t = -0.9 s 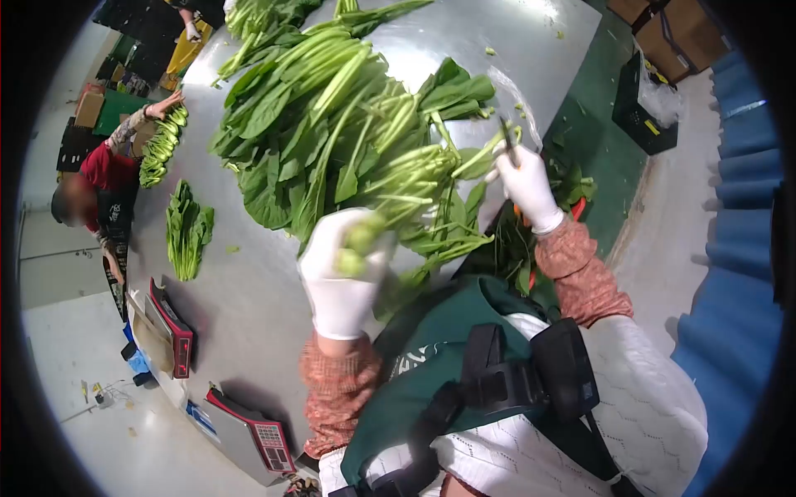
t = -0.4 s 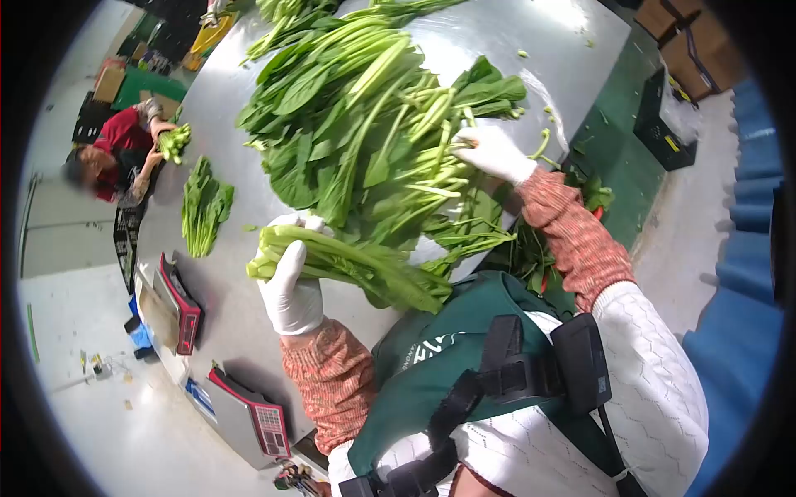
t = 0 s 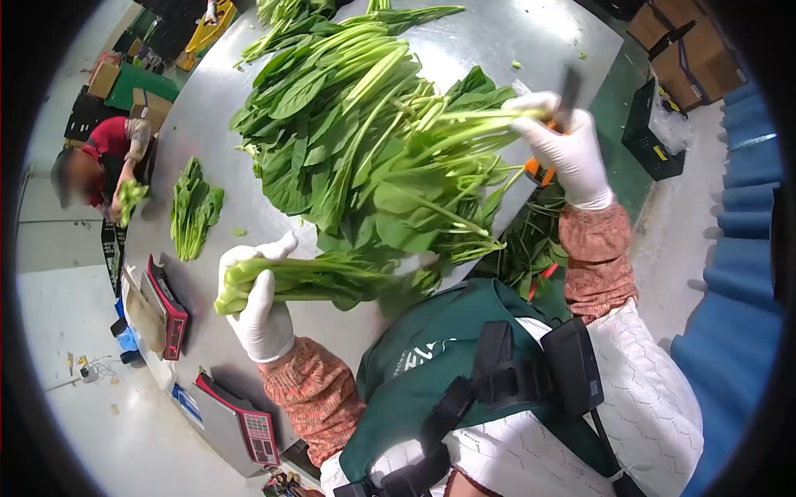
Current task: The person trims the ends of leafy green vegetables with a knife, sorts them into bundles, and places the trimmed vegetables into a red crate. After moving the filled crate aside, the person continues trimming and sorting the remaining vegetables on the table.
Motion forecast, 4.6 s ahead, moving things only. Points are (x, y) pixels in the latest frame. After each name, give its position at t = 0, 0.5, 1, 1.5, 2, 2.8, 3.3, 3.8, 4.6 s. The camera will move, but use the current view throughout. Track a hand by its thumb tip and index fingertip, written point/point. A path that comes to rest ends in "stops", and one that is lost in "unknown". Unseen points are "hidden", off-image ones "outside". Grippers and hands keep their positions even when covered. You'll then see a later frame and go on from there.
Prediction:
knife with orange handle: (561, 114) (491, 177) (497, 161) (469, 219) (529, 155) (489, 141) (494, 160) (502, 188) (470, 182)
bunch of leafy greens: (313, 280) (399, 243) (383, 240) (401, 239) (292, 294) (195, 226) (204, 212) stops
bunch of leafy greens: hidden hidden hidden hidden hidden hidden (432, 192) (456, 194) (437, 230)
left hand: (266, 276)/(255, 247) (405, 231)/(396, 205) (399, 225)/(387, 210) (426, 241)/(414, 219) (268, 260)/(257, 246) (175, 262)/(170, 269) (231, 245)/(233, 235) (453, 206)/(448, 170) (442, 230)/(445, 190)
right hand: (511, 123)/(505, 113) (438, 202)/(422, 183) (490, 166)/(478, 125) (432, 226)/(421, 201) (529, 165)/(519, 135) (488, 145)/(480, 129) (475, 178)/(469, 157) (474, 196)/(467, 178) (458, 213)/(434, 193)

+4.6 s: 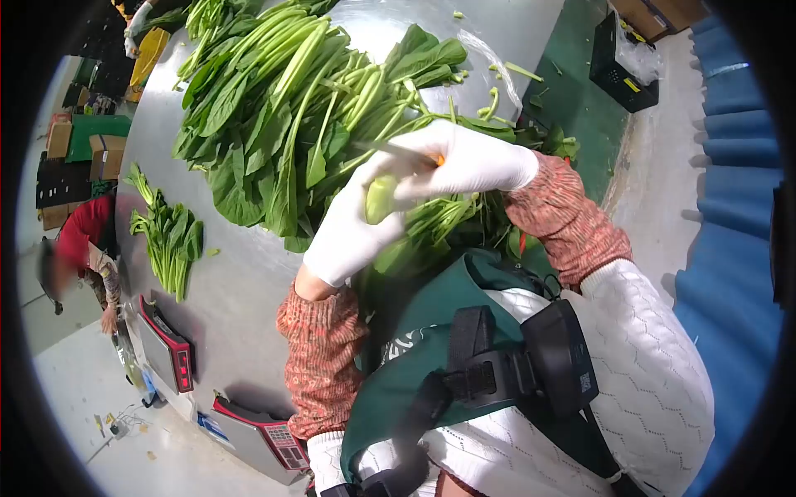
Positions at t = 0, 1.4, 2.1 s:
knife with orange handle: (410, 154) (422, 166) (426, 109)
bunch of leafy greens: (387, 214) (383, 210) (263, 288)
left hand: (396, 212)/(391, 166) (372, 208)/(365, 183) (264, 258)/(250, 251)
right hand: (404, 192)/(372, 175) (430, 175)/(415, 159) (425, 117)/(415, 106)

